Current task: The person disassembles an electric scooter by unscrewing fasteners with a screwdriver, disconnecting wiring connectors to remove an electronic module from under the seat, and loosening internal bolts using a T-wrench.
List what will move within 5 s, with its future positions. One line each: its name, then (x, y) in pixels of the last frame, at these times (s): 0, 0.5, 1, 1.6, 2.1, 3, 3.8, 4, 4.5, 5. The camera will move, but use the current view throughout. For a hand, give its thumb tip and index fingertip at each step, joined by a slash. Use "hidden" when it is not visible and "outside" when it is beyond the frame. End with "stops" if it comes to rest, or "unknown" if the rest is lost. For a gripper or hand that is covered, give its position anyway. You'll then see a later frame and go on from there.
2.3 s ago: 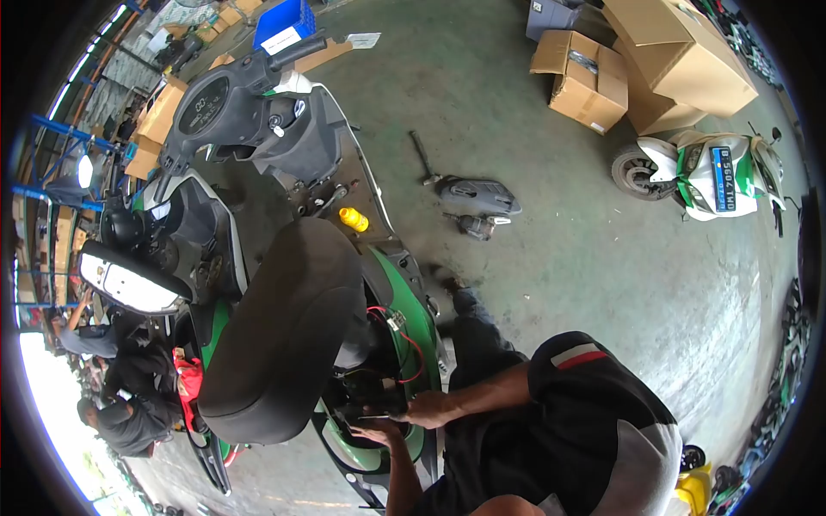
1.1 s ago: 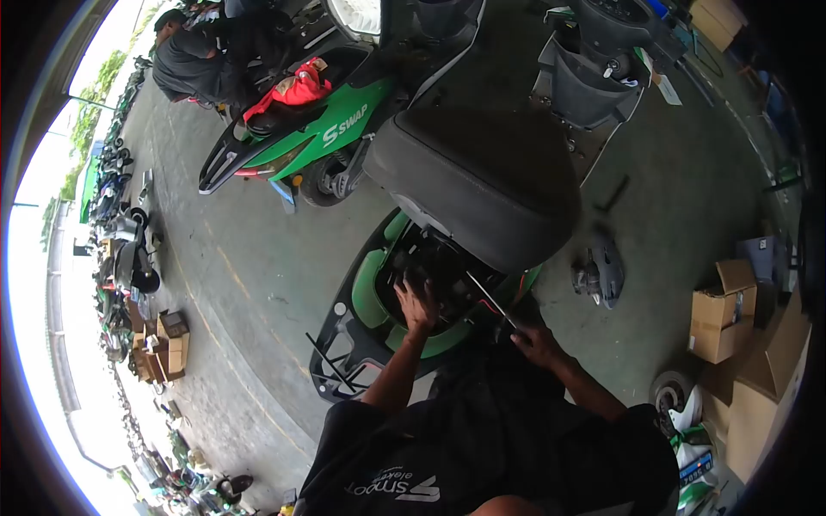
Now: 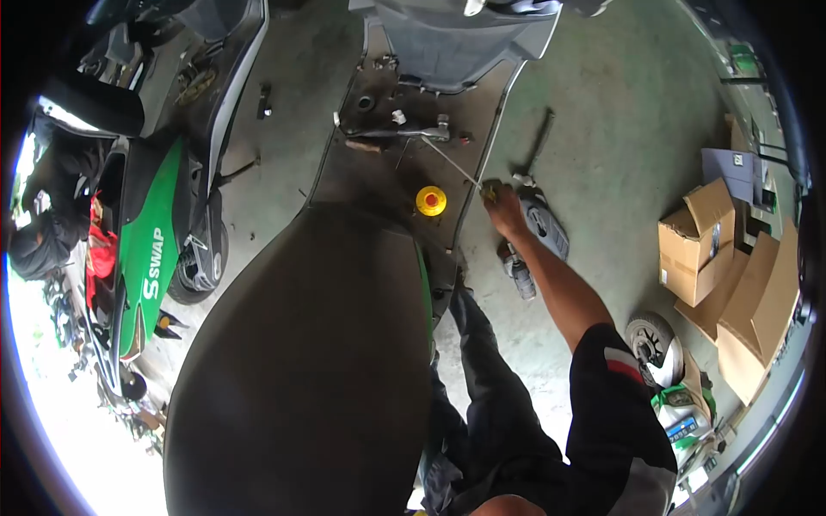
long screwdriver with dark yellow handle: (467, 177) (403, 148) (414, 146) (414, 146) (414, 146) hidden hidden hidden hidden hidden
left hand: (359, 440)/(337, 434) (358, 437)/(336, 431) (353, 441)/(329, 434) (351, 449)/(324, 442) (351, 459)/(323, 452) (300, 463)/(289, 448) (297, 463)/(286, 449) (294, 464)/(286, 449) (292, 463)/(285, 458) (296, 462)/(292, 457)
right hand: (483, 196)/(485, 183) (426, 159)/(420, 141) (454, 258)/(451, 247) (453, 260)/(454, 246) (460, 266)/(461, 258) (338, 490)/(330, 487) (322, 481)/(314, 471) (318, 480)/(312, 472) (327, 488)/(321, 483) (338, 489)/(330, 488)

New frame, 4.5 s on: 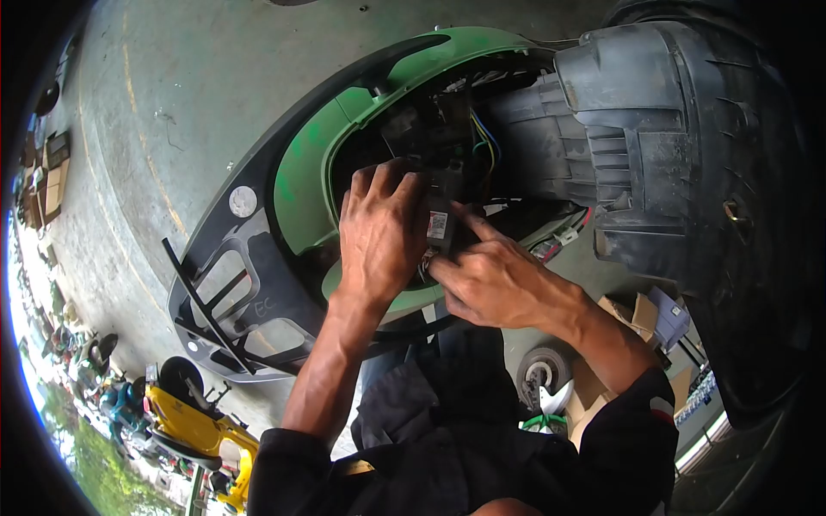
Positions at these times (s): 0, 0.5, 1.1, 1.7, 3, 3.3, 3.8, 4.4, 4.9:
black electronic module with red-and-white label: (436, 214) (442, 215) (441, 214) (439, 219) (441, 220) (442, 230) (440, 227) (440, 228) (455, 211)
left hand: (419, 198)/(424, 177) (421, 203)/(433, 187) (428, 182)/(439, 168) (428, 191)/(439, 173) (431, 189)/(438, 177) (440, 192)/(438, 183) (438, 189)/(435, 181) (435, 191)/(438, 178) (443, 231)/(436, 206)
right hand: (449, 290)/(445, 273) (449, 304)/(450, 292) (445, 309)/(447, 291) (445, 306)/(450, 293) (439, 310)/(438, 288) (436, 310)/(436, 286) (438, 312)/(438, 288) (434, 307)/(437, 285) (449, 300)/(454, 287)

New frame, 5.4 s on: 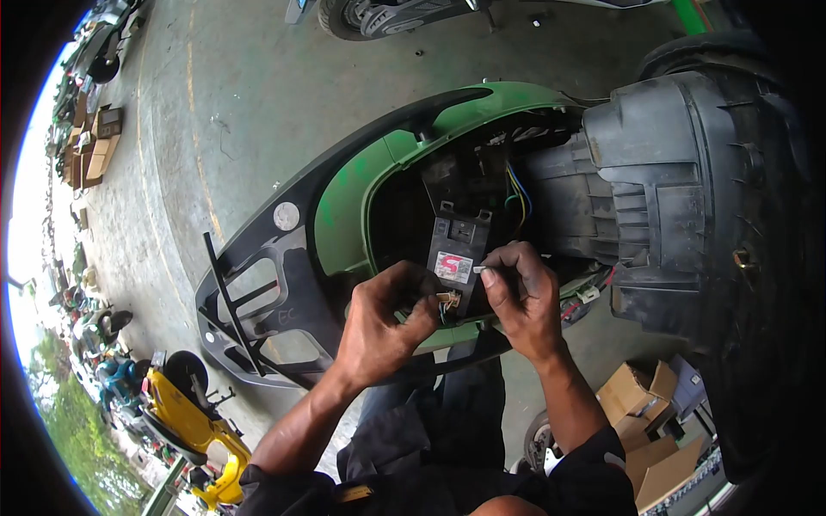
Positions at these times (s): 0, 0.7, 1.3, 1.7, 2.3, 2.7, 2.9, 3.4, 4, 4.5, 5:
black electronic module with red-and-white label: (457, 255) (440, 256) (435, 257) (433, 257) (433, 258) (437, 257) (437, 255) (438, 252) (450, 251) stops
small gold-and-white SIM card: hidden (424, 310) (418, 310) (418, 309) (417, 310) (421, 309) (422, 309) (447, 305) (422, 287) stops
small white SIM card: (479, 270) (472, 229) (463, 238) (461, 237) hidden hidden hidden hidden hidden hidden hidden
left hand: (437, 299)/(431, 292) (409, 315)/(415, 303) (405, 317)/(410, 307) (403, 314)/(409, 305) (402, 316)/(404, 307) (404, 315)/(407, 306) (404, 316)/(407, 307) (427, 310)/(438, 289) (412, 287)/(416, 293) stops
right hand: (485, 273)/(490, 269) (477, 235)/(482, 227) (474, 240)/(472, 231) (470, 240)/(463, 229) (468, 237)/(460, 230) (471, 235)/(460, 226) (470, 235)/(459, 225) (470, 257)/(469, 250) (438, 337)/(456, 321) (438, 330)/(454, 317) (433, 324)/(448, 314)

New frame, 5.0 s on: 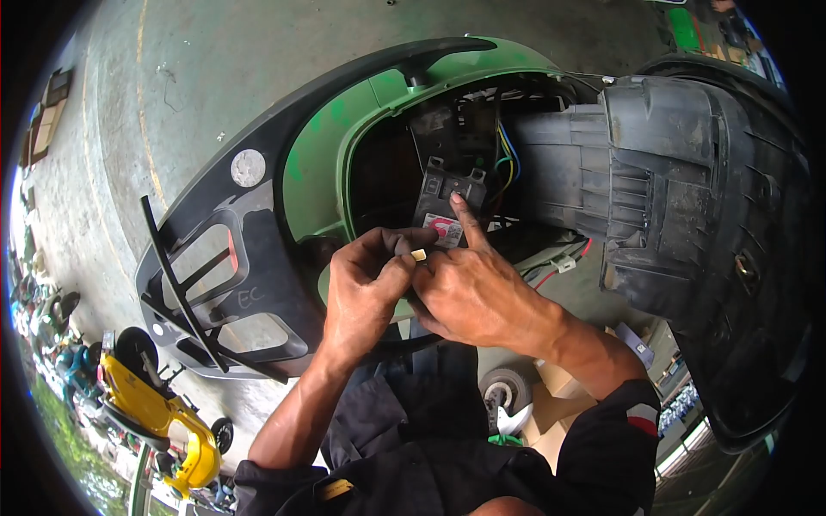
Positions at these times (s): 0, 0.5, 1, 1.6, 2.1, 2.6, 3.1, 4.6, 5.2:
small gold-and-white SIM card: (418, 254) (425, 251) (414, 252) (419, 252) (419, 253) (423, 254) (436, 266) hidden hidden
left hand: (408, 257)/(411, 263) (413, 254)/(419, 260) (410, 252)/(405, 258) (411, 250)/(408, 258) (414, 251)/(411, 257) (418, 252)/(413, 259) (425, 267)/(430, 264) (488, 286)/(460, 252) (493, 298)/(465, 277)
right hand: (423, 297)/(439, 285) (425, 296)/(438, 277) (533, 190)/(533, 179) (516, 137)/(509, 119) (511, 135)/(510, 117) (510, 107)/(510, 103) (443, 283)/(448, 243) (559, 211)/(554, 213) (552, 246)/(546, 247)

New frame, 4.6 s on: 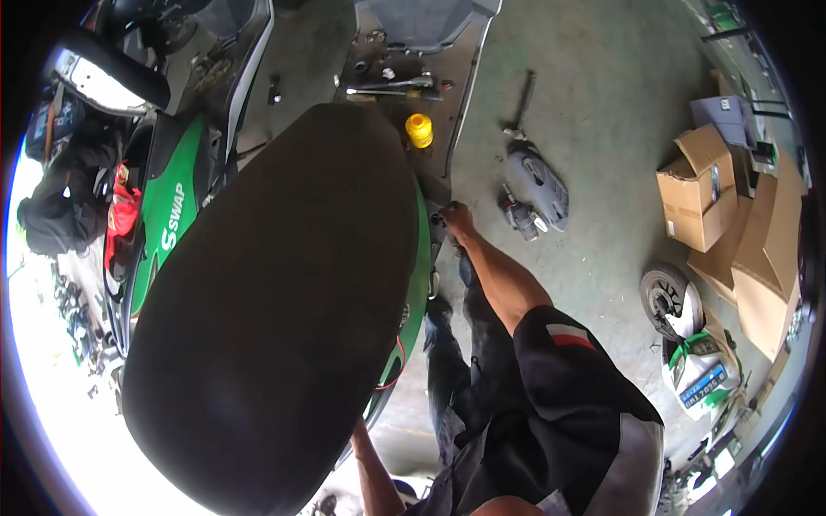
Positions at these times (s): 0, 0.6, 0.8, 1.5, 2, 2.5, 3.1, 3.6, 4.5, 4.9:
black electronic module with red-and-white label: hidden hidden hidden (297, 416) (311, 411) (317, 404) (320, 407) (325, 403) (313, 403) (318, 401)
left hand: (349, 393)/(322, 393) (356, 396)/(334, 400) (349, 399)/(328, 402) (311, 418)/(300, 410) (301, 437)/(283, 423) (285, 440)/(270, 424) (318, 409)/(316, 398) (314, 403)/(310, 390) (299, 400)/(300, 393) (309, 395)/(306, 388)
right hand: (441, 209)/(443, 212) (477, 228)/(480, 231) (494, 235)/(497, 241) (343, 421)/(343, 412) (316, 422)/(311, 399) (321, 410)/(308, 389) (327, 406)/(306, 395) (330, 398)/(318, 388) (326, 404)/(320, 394) (328, 403)/(325, 394)

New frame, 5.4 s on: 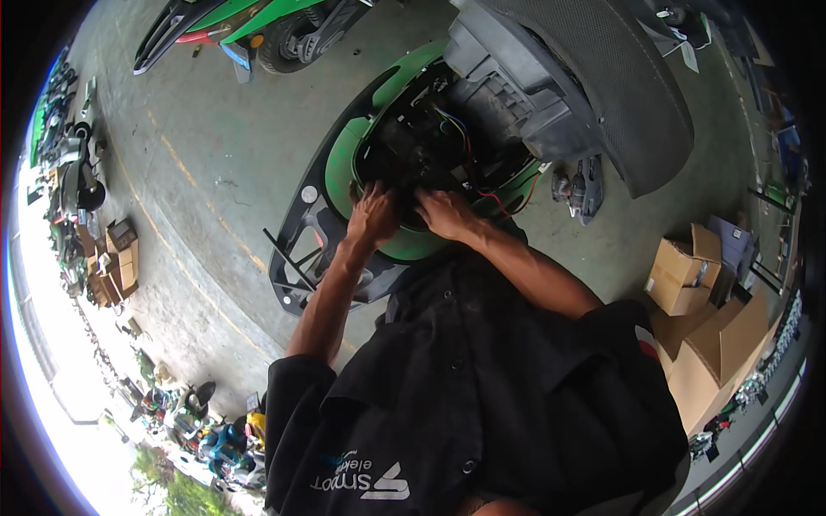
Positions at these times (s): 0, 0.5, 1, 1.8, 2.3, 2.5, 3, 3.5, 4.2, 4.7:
black electronic module with red-and-white label: (407, 206) (404, 206) (402, 207) (422, 209) (390, 192) (388, 193) (402, 190) (414, 193) (406, 196) (404, 196)
left hand: (399, 206)/(398, 188) (403, 212)/(402, 188) (393, 196)/(389, 190) (416, 208)/(405, 188) (381, 179)/(363, 152) (377, 186)/(362, 158) (396, 208)/(411, 162) (399, 219)/(409, 175) (400, 213)/(411, 169) (392, 202)/(402, 167)
right hand: (420, 206)/(421, 198) (419, 206)/(422, 199) (417, 208)/(417, 197) (430, 209)/(415, 186) (426, 190)/(426, 182) (408, 200)/(413, 193) (407, 193)/(412, 193) (412, 206)/(413, 203) stops

